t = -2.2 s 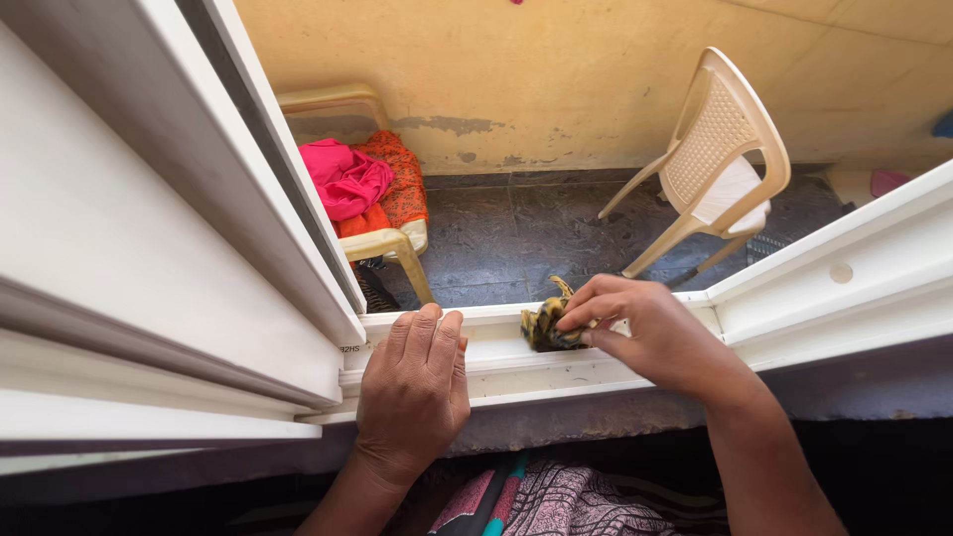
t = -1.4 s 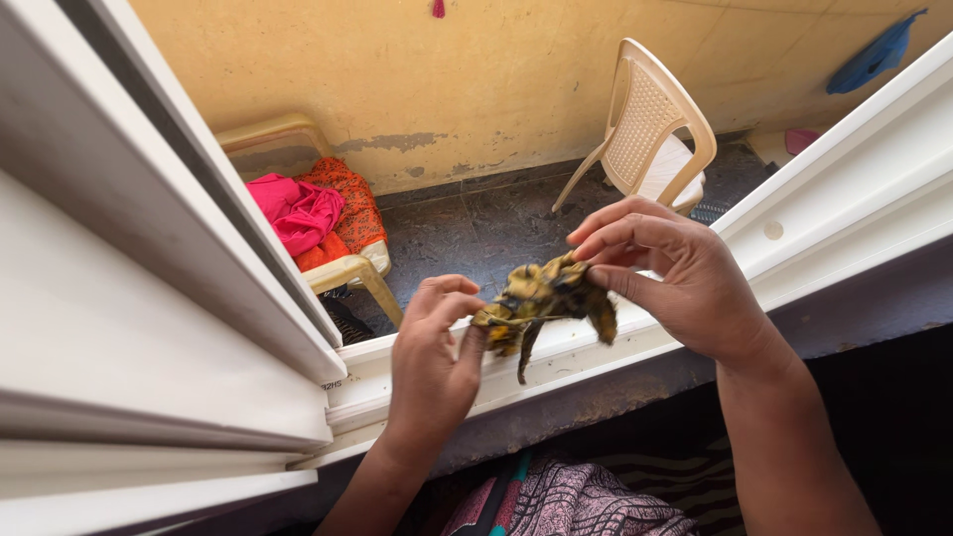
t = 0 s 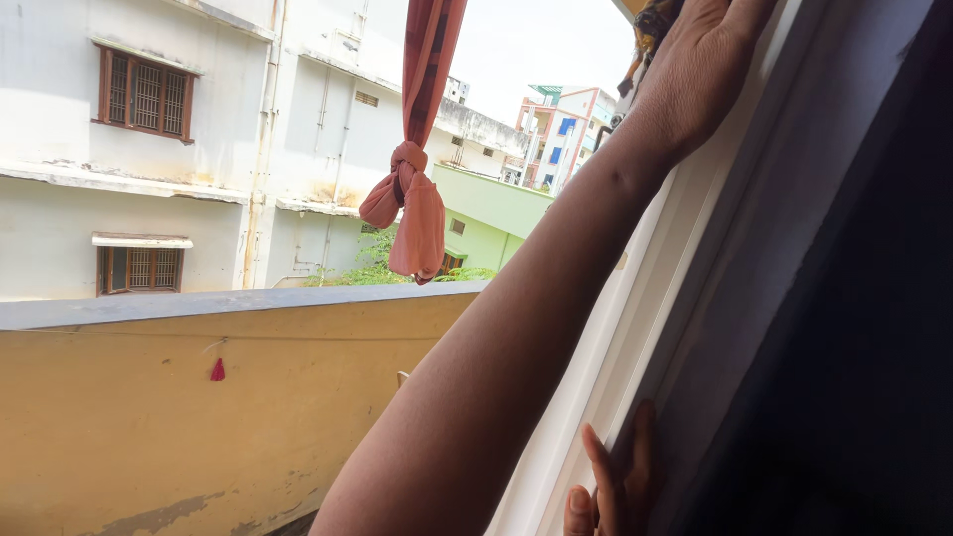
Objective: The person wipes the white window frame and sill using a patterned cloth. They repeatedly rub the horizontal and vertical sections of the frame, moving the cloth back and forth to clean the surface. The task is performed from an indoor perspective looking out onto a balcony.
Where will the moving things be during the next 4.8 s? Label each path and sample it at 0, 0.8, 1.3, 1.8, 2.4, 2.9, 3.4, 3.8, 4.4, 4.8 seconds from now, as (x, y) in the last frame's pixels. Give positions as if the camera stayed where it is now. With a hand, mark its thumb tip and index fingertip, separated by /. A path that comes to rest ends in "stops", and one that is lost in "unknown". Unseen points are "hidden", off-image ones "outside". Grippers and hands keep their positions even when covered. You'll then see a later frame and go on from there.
yellow and black patterned cloth: (649, 33) (575, 304) (782, 121) (695, 320) outside outside (652, 437) (601, 494) outside outside
left hand: outside (562, 308)/(573, 277) (727, 69)/(728, 34) (683, 217)/(678, 174) outside outside outside outside outside outside
right hand: (588, 485)/(590, 422) (589, 473)/(604, 407) (590, 469)/(571, 418) (622, 481)/(648, 421) (621, 534)/(605, 443) outside (660, 464)/(683, 437) unknown

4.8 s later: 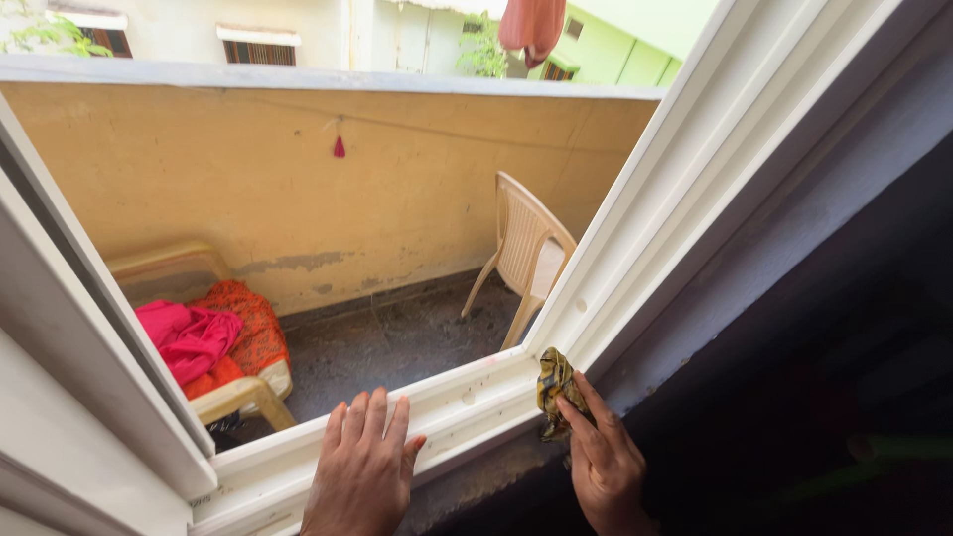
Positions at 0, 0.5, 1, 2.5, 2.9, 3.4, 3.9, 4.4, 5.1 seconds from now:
yellow and black patterned cloth: (557, 390) (759, 10) (528, 330) (241, 452) (365, 437) (427, 416) (355, 446) (435, 403) (505, 404)
left hand: (419, 445)/(398, 397) (403, 446)/(385, 408) (329, 463)/(305, 423) outside/(254, 523) (280, 525)/(261, 453) (296, 488)/(263, 457) (287, 482)/(265, 467) (285, 478)/(264, 473) (288, 476)/(269, 475)
right hand: (566, 418)/(560, 400) outside (512, 377)/(554, 365) (266, 500)/(233, 499) (392, 466)/(386, 465) (441, 400)/(426, 399) (410, 442)/(390, 442) (454, 403)/(463, 386) (539, 395)/(548, 397)

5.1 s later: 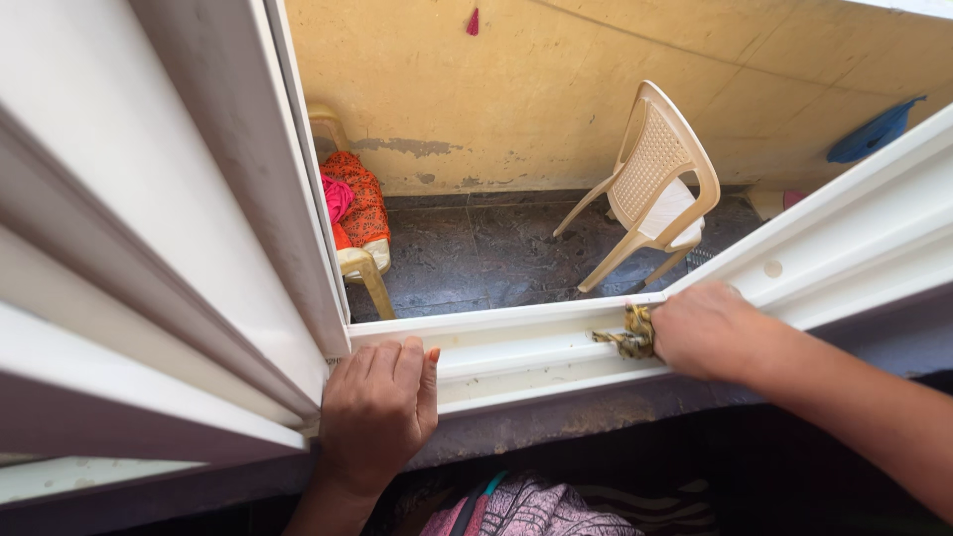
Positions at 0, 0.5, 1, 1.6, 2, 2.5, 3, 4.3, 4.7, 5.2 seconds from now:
yellow and black patterned cloth: (637, 332) (641, 328) (610, 316) (605, 320) (651, 312) (509, 333) (671, 279) (545, 299) (665, 322) (633, 321)
left hand: (436, 353)/(416, 346) (435, 349)/(417, 345) (437, 345)/(418, 338) (440, 365)/(415, 323) (443, 355)/(416, 330) (443, 364)/(414, 319) (448, 394)/(419, 309) (484, 352)/(482, 305) (642, 347)/(642, 306) (731, 343)/(705, 357)
right hand: (682, 333)/(690, 336) (672, 317)/(679, 315) (617, 312)/(652, 319) (631, 307)/(636, 296) (669, 325)/(671, 324) (513, 326)/(512, 332) (662, 257)/(658, 256) (613, 274)/(592, 252) (717, 325)/(706, 301) (818, 328)/(842, 318)

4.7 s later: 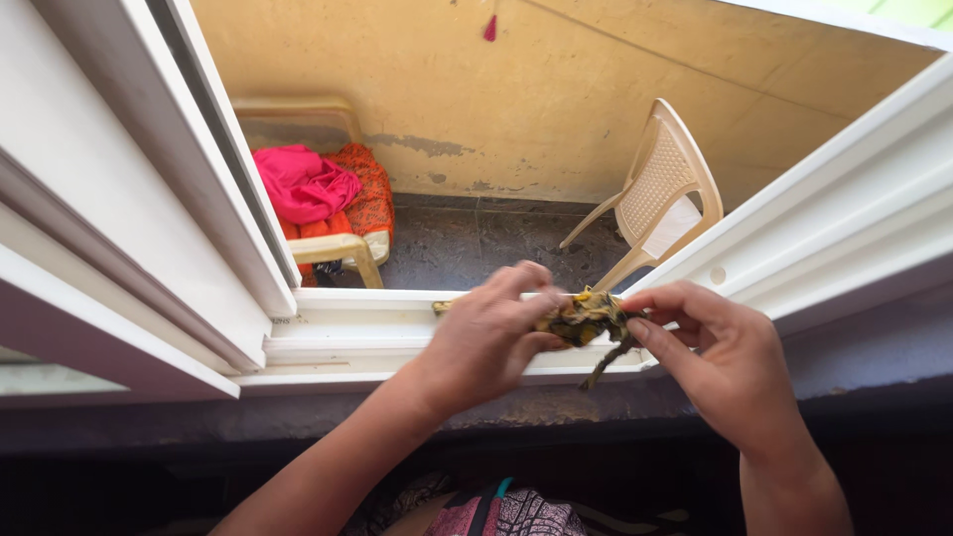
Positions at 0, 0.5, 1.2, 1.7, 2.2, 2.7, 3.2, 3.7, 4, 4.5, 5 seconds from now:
yellow and black patterned cloth: (584, 317) (579, 324) (320, 329) (562, 332) (322, 340) (441, 336) (546, 328) (310, 318) (314, 323) (518, 330) (520, 332)
left hand: (557, 339)/(560, 298) (670, 356)/(646, 369) (403, 348)/(368, 367) (652, 354)/(640, 357) (384, 349)/(350, 365) (526, 353)/(529, 346) (518, 358)/(521, 332) (167, 450)/(154, 422) (213, 428)/(206, 397) (363, 328)/(365, 285) (364, 320)/(356, 300)
right hand: (636, 326)/(629, 301) (746, 345)/(769, 336) (658, 321)/(671, 289) (670, 325)/(663, 290) (655, 319)/(652, 288) (660, 312)/(662, 285) (542, 351)/(552, 290) (278, 394)/(241, 340) (270, 396)/(248, 355) (528, 373)/(510, 349) (533, 346)/(543, 330)

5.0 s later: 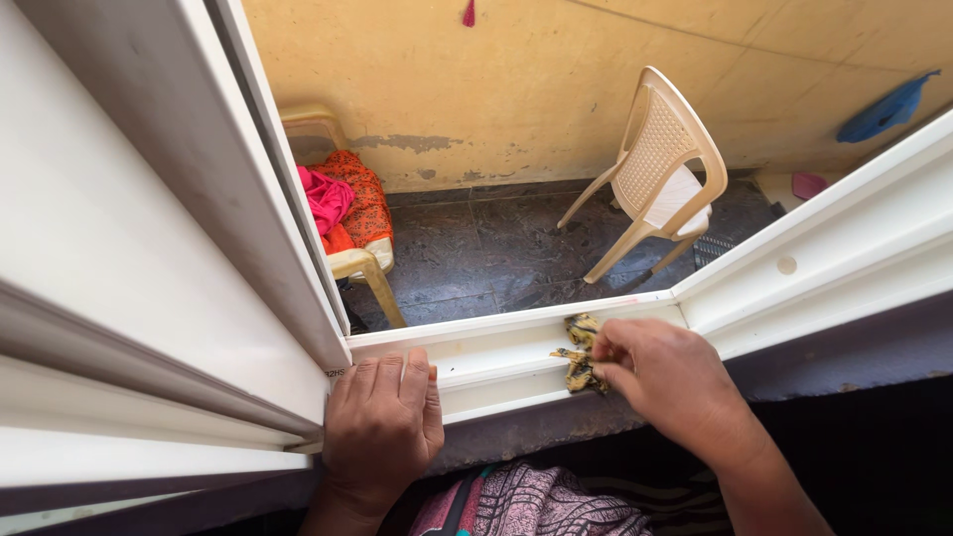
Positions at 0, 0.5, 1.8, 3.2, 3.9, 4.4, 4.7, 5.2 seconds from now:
yellow and black patterned cloth: (584, 354) (673, 327) (624, 315) (490, 330) (677, 327) (639, 313) (659, 305) (627, 331)
left hand: (432, 373)/(418, 352) (424, 371)/(411, 357) (435, 371)/(419, 371) (544, 328)/(533, 326) (703, 367)/(701, 351) (648, 344)/(652, 331) (684, 330)/(698, 302) (696, 379)/(695, 365)
right hand: (601, 368)/(607, 350) (715, 357)/(693, 348) (659, 333)/(661, 322) (651, 326)/(657, 315) (764, 359)/(807, 347) (708, 331)/(720, 324) (728, 362)/(752, 350) (735, 371)/(766, 357)

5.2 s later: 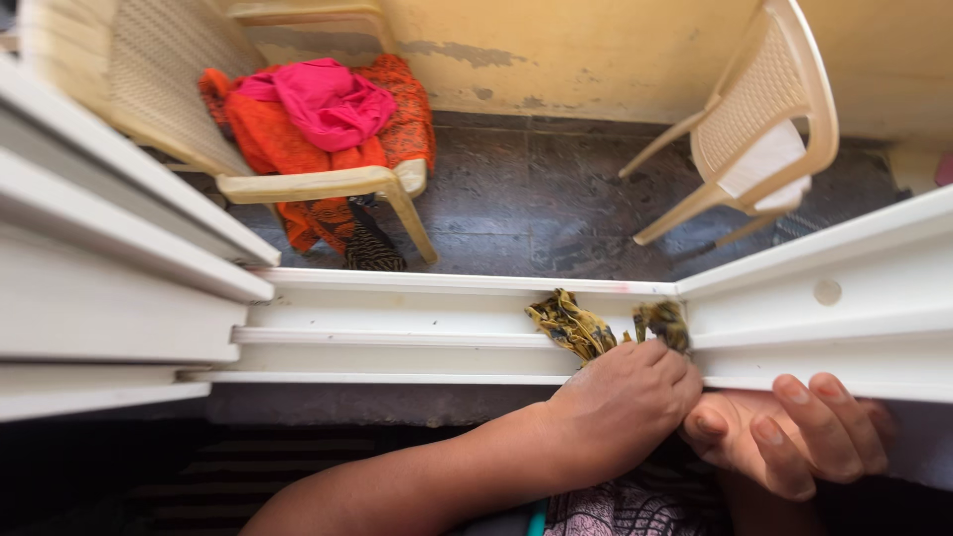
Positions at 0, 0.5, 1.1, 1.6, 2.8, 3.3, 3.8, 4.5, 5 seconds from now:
yellow and black patterned cloth: (599, 329) (241, 328) (580, 331) (271, 332) (353, 367) (232, 339) (321, 339) (613, 326) (577, 317)
left hand: (667, 411)/(672, 393) (266, 386)/(288, 374) (656, 393)/(678, 377) (229, 391)/(241, 357) (135, 474)/(104, 427) (140, 473)/(133, 437) (223, 393)/(205, 360) (298, 347)/(291, 310) (293, 343)/(285, 308)
right hand: (717, 418)/(763, 416) (704, 378)/(724, 365) (713, 352)/(722, 338) (732, 349)/(728, 341) (379, 325)/(386, 293) (125, 448)/(152, 400) (258, 426)/(289, 398) (651, 379)/(645, 374) (633, 335)/(640, 335)

